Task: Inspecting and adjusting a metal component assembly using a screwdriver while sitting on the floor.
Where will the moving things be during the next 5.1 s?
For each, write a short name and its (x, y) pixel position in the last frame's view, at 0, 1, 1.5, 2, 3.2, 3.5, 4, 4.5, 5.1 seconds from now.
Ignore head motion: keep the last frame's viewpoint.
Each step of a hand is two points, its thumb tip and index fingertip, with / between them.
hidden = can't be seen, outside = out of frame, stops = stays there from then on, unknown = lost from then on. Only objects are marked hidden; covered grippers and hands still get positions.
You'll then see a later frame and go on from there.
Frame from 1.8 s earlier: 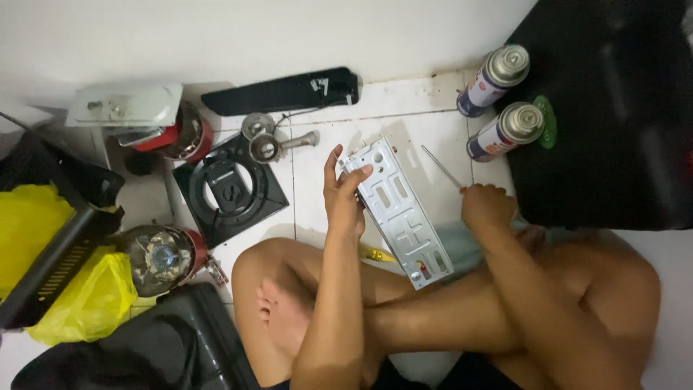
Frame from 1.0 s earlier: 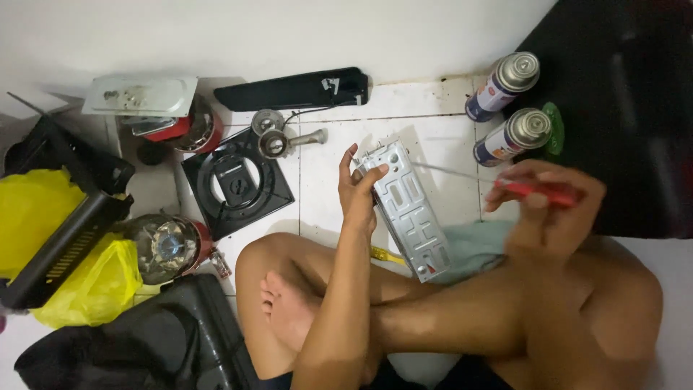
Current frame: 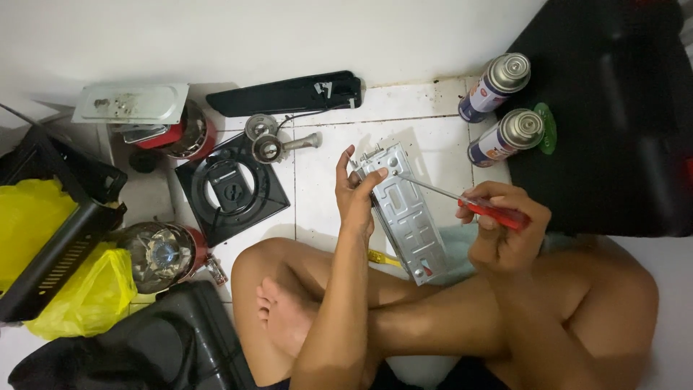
silver slotted metal plate assembly: (403, 214) (403, 213) (403, 213) (404, 213) (404, 212) (404, 212) (397, 209) (390, 202) (392, 203)
right hand: (483, 216)/(495, 196) (489, 214)/(501, 193) (493, 214)/(501, 194) (486, 215)/(498, 196) (493, 217)/(506, 197) (491, 214)/(503, 195) (466, 186)/(479, 185) (466, 199)/(485, 200) (478, 213)/(504, 225)

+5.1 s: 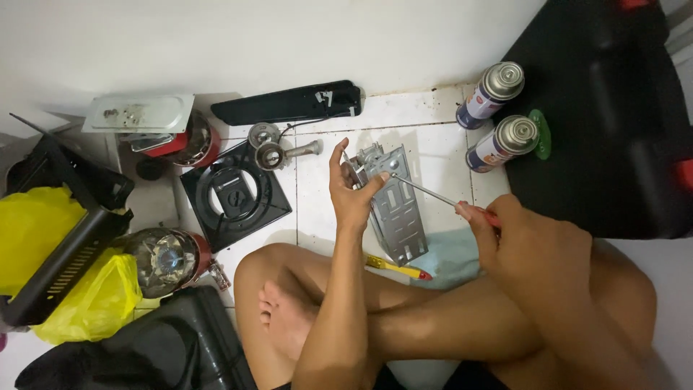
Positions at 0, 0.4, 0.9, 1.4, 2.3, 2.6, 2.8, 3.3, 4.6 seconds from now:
silver slotted metal plate assembly: (391, 206) (390, 203) (389, 200) (389, 200) (395, 200) (397, 198) (399, 194) (391, 194) (392, 192)
red-handled screwdriver: (455, 205) (452, 210) (447, 230) (453, 230) (430, 239) (420, 236) (179, 310) hidden (158, 229)
left hand: (384, 181)/(347, 141) (383, 179)/(343, 139) (381, 177)/(340, 138) (391, 175)/(343, 135) (385, 181)/(346, 137) (376, 172)/(337, 140) (379, 170)/(342, 143) (378, 159)/(337, 141) (377, 164)/(339, 150)
right hand: (473, 213)/(500, 225) (467, 215)/(489, 220) (454, 233)/(466, 222) (479, 216)/(482, 219) (459, 222)/(471, 227) (459, 233)/(469, 216) (364, 258)/(354, 238) (284, 227)/(267, 210) (289, 211)/(287, 202)

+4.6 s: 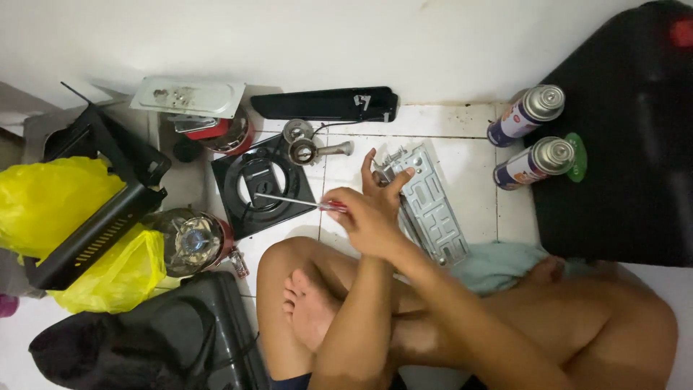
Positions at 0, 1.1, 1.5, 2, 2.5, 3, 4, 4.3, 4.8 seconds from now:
silver slotted metal plate assembly: (427, 204) (383, 201) (385, 203) (355, 193) (404, 220) (431, 236) stops
red-handled screwdriver: (316, 205) (483, 229) (481, 230) (531, 210) stops
left hand: (416, 174)/(377, 157) (359, 166)/(313, 155) (361, 165)/(322, 152) (318, 161)/(275, 152) (385, 171)/(360, 145) (431, 193)/(412, 151) (435, 195)/(419, 155) stops
right hand: (330, 210)/(327, 201) (484, 247)/(486, 235) (461, 227)/(459, 220) (421, 213)/(414, 204) (447, 193)/(442, 186) (464, 181)/(448, 169) (468, 177)/(451, 166) (470, 178)/(452, 166) (470, 176)/(464, 160)

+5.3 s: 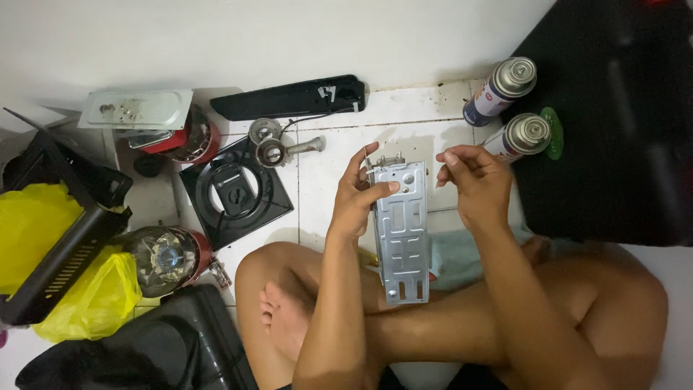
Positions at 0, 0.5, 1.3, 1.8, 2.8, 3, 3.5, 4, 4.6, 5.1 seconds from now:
red-handled screwdriver: (482, 204) (482, 204) (482, 204) (482, 204) (482, 204) (482, 204) (457, 215) (494, 171) (473, 219) (473, 217)
left hand: (400, 188)/(378, 145) (410, 187)/(384, 144) (411, 188)/(385, 146) (412, 186)/(385, 146) (409, 182)/(381, 142) (395, 179)/(371, 148) (378, 171)/(359, 149) (378, 179)/(362, 148) (399, 179)/(372, 149) (401, 181)/(374, 148)
right hand: (448, 156)/(448, 153) (404, 177)/(405, 175) (405, 172)/(405, 174) (404, 169)/(409, 168) (416, 161)/(427, 153) (457, 165)/(460, 155) (470, 216)/(471, 212) (519, 170)/(529, 158) (489, 225)/(500, 201) (492, 225)/(499, 203)

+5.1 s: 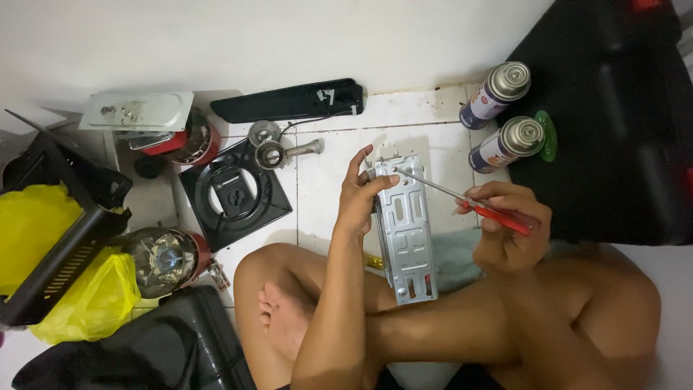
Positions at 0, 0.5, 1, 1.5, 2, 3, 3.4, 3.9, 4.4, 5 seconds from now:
silver slotted metal plate assembly: (406, 229) (405, 227) (398, 219) (390, 213) (390, 214) (389, 210) (388, 209) (386, 203) stops
red-handled screwdriver: (465, 199) (454, 197) (450, 206) (456, 213) (455, 229) (465, 248) (464, 244) (456, 242) (448, 280) (454, 284)
left hand: (398, 179)/(372, 149) (402, 179)/(373, 147) (394, 184)/(364, 139) (396, 184)/(359, 135) (398, 186)/(361, 138) (401, 187)/(363, 132) (399, 186)/(361, 133) (399, 187)/(359, 130) stops
right hand: (486, 218)/(493, 197) (479, 216)/(488, 198) (473, 210)/(501, 212) (486, 220)/(510, 213) (484, 217)/(501, 200) (488, 222)/(494, 223) (480, 229)/(495, 218) (479, 244)/(489, 221) (464, 237)/(474, 229) (481, 222)/(472, 242)

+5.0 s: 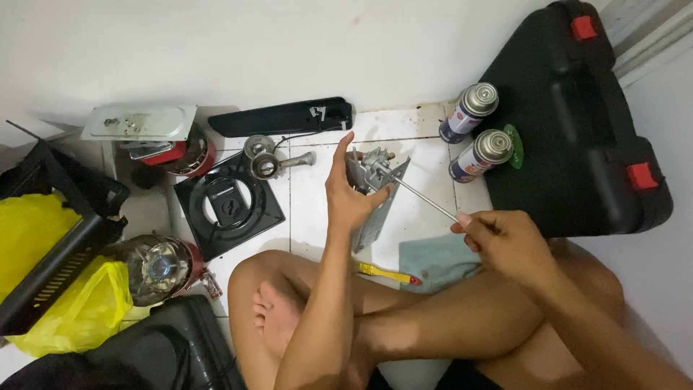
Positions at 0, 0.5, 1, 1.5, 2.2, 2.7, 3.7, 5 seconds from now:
silver slotted metal plate assembly: (376, 206) (379, 205) (399, 211) (394, 242) (412, 229) (408, 227) (417, 222) (409, 213)
red-handled screwdriver: (443, 212) (439, 212) (483, 190) (451, 221) (461, 205) (442, 211) (465, 195) (456, 206)
left hand: (390, 189)/(353, 135) (391, 187)/(350, 135) (369, 182)/(329, 156) (359, 186)/(350, 167) (367, 192)/(350, 175) (388, 189)/(349, 176) (363, 186)/(364, 182) (365, 195)/(366, 200)
right hand: (464, 217)/(457, 236) (446, 228)/(452, 222) (467, 216)/(478, 219) (419, 261)/(439, 263) (447, 239)/(458, 242) (432, 239)/(443, 243) (448, 226)/(461, 229) (457, 237)/(457, 221)

